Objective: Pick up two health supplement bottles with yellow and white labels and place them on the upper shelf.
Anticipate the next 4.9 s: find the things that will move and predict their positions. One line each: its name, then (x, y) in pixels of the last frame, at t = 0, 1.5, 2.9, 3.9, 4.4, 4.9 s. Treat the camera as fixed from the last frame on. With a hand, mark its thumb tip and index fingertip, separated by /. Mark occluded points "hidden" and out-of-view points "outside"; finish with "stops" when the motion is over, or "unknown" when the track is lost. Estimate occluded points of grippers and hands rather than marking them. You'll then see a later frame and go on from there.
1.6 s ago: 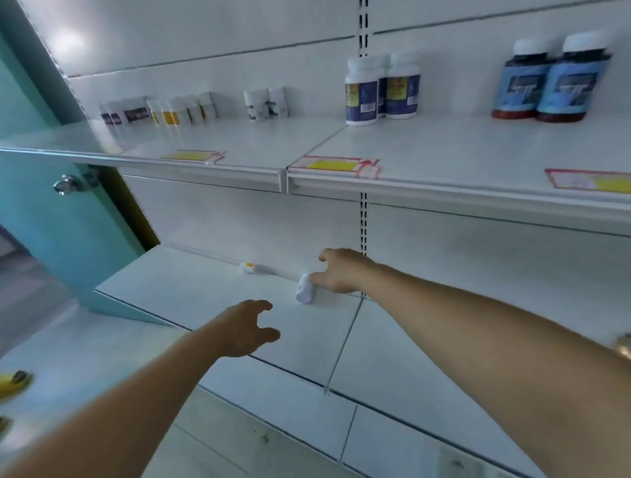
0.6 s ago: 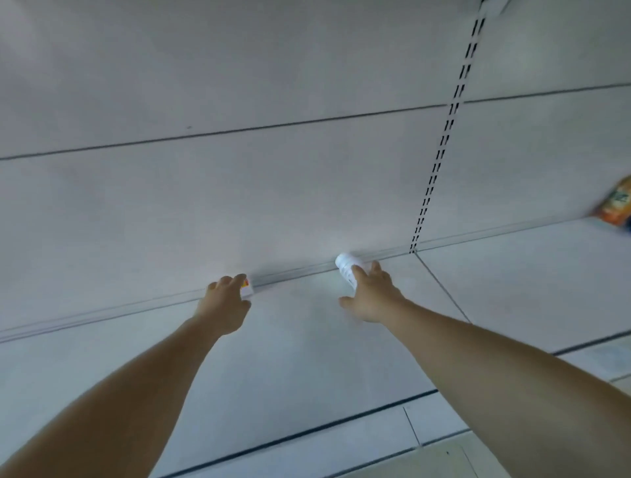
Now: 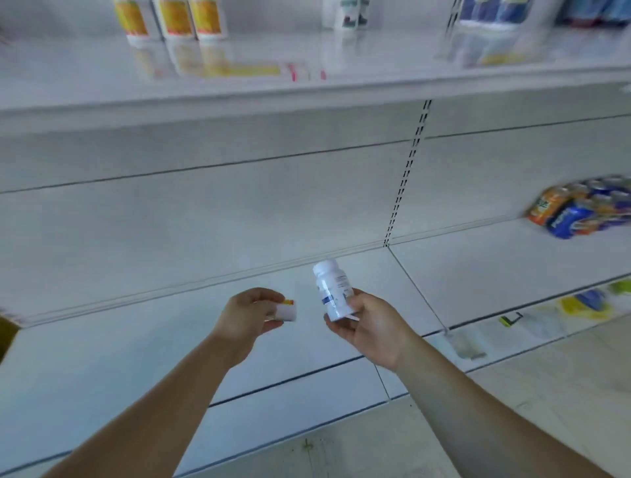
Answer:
small white bottle with yellow label: (283, 310) hidden (122, 8) stops
white bottle with blue-striped white label: (334, 291) hidden outside hidden outside outside

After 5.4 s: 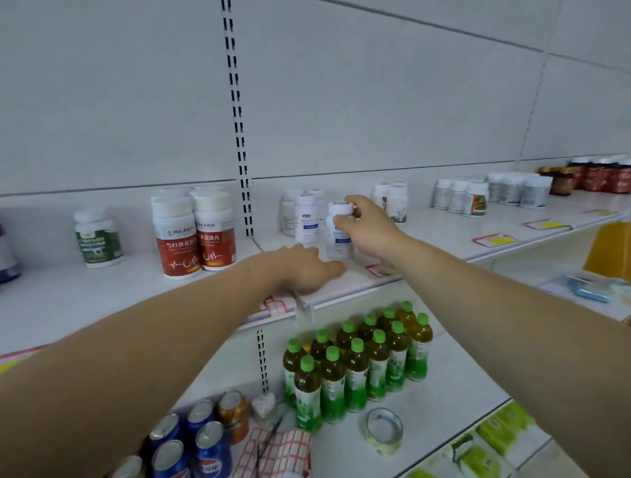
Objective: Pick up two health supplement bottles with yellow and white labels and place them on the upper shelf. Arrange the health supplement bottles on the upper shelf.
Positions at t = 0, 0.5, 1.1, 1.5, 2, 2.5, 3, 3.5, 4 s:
white bottle with blue-striped white label: (339, 231) (345, 212) (349, 215) hidden hidden hidden hidden hidden hidden
left hand: (347, 261)/(316, 247) (349, 262)/(315, 245) (335, 242)/(306, 228) (97, 305)/(68, 254) unknown
right hand: (336, 214)/(344, 195) (328, 203)/(331, 195) (321, 181)/(328, 166) (108, 179)/(130, 148) unknown

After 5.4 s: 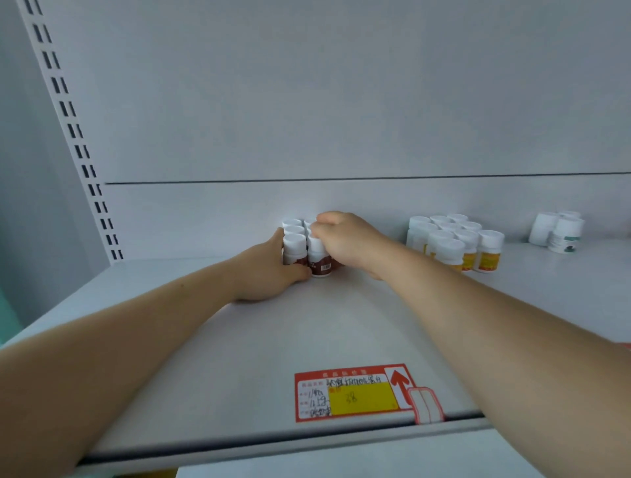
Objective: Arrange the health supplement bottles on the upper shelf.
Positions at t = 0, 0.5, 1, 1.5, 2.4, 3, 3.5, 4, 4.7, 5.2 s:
left hand: (308, 274)/(303, 240) (312, 270)/(301, 241) (308, 260)/(282, 219) (445, 252)/(412, 195) (469, 275)/(437, 238) (471, 274)/(434, 225) (471, 277)/(432, 226) (475, 265)/(427, 214) (589, 256)/(538, 212) (572, 245)/(543, 220)
right hand: (314, 226)/(319, 238) (317, 224)/(324, 239) (318, 196)/(321, 214) (468, 195)/(472, 184) (454, 213)/(456, 233) (455, 215)/(457, 231) (461, 215)/(452, 224) (486, 187)/(473, 191) (589, 222)/(573, 196) (569, 224)/(550, 212)

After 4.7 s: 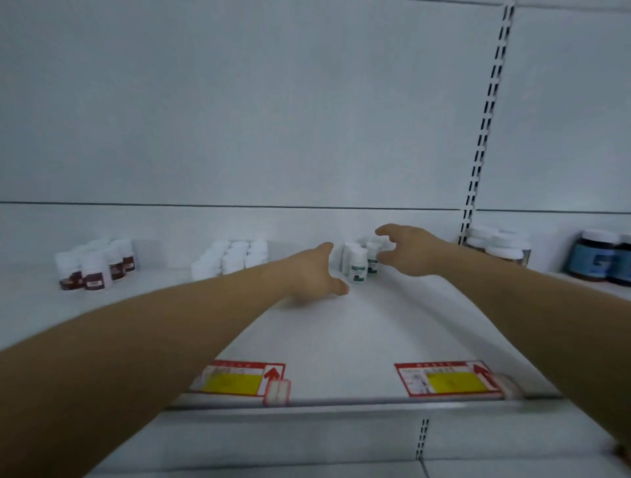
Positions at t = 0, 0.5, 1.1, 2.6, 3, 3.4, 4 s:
left hand: (350, 284)/(330, 242) (364, 275)/(353, 250) (401, 253)/(376, 213) (524, 282)/(496, 251) (545, 252)/(498, 207) outside/(603, 221) (609, 270)/(573, 251)
right hand: (376, 253)/(378, 228) (377, 255)/(368, 242) (428, 209)/(432, 188) (517, 248)/(504, 226) (564, 213)/(555, 185) outside outside/(612, 226)

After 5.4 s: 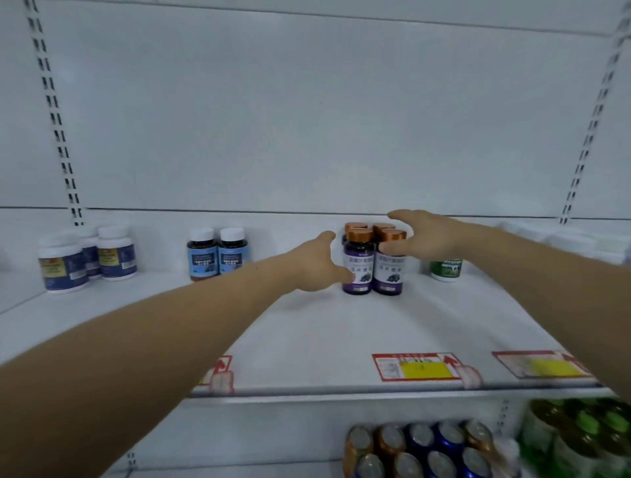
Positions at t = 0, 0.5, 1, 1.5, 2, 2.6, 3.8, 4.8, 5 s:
left hand: (355, 271)/(332, 229) (371, 274)/(355, 239) (368, 275)/(351, 234) (447, 244)/(429, 197) (476, 265)/(437, 230) (465, 267)/(427, 242) (580, 285)/(572, 248) (581, 292)/(539, 245) (582, 292)/(539, 248)
right hand: (379, 243)/(388, 214) (392, 261)/(382, 223) (386, 262)/(383, 220) (494, 231)/(496, 201) (536, 237)/(525, 220) (531, 237)/(516, 220) (609, 258)/(582, 230) (614, 267)/(589, 224) (617, 265)/(593, 222)

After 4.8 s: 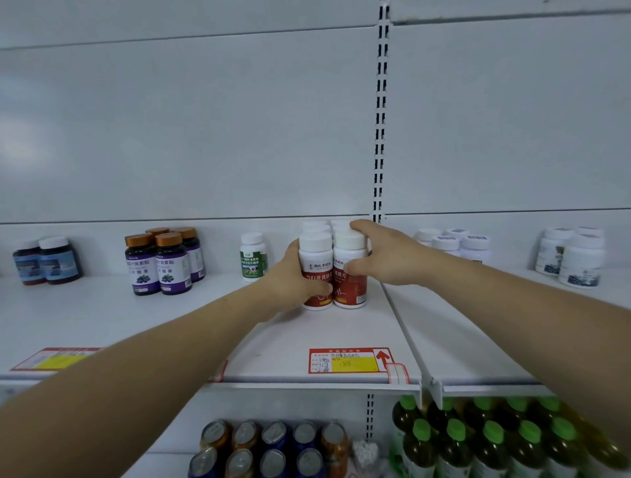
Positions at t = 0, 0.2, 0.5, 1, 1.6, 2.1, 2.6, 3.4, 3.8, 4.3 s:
left hand: (332, 291)/(316, 244) (332, 291)/(317, 246) (331, 288)/(312, 242) (332, 291)/(316, 246) (328, 291)/(311, 242) (319, 272)/(293, 215) (415, 256)/(397, 197) (461, 283)/(438, 254) (457, 284)/(442, 265) (494, 257)/(457, 209)
right hand: (342, 265)/(348, 221) (343, 263)/(351, 219) (341, 264)/(348, 221) (336, 268)/(345, 223) (338, 253)/(342, 218) (349, 234)/(353, 206) (449, 229)/(452, 198) (470, 263)/(460, 238) (463, 261)/(455, 238) (523, 238)/(519, 200)

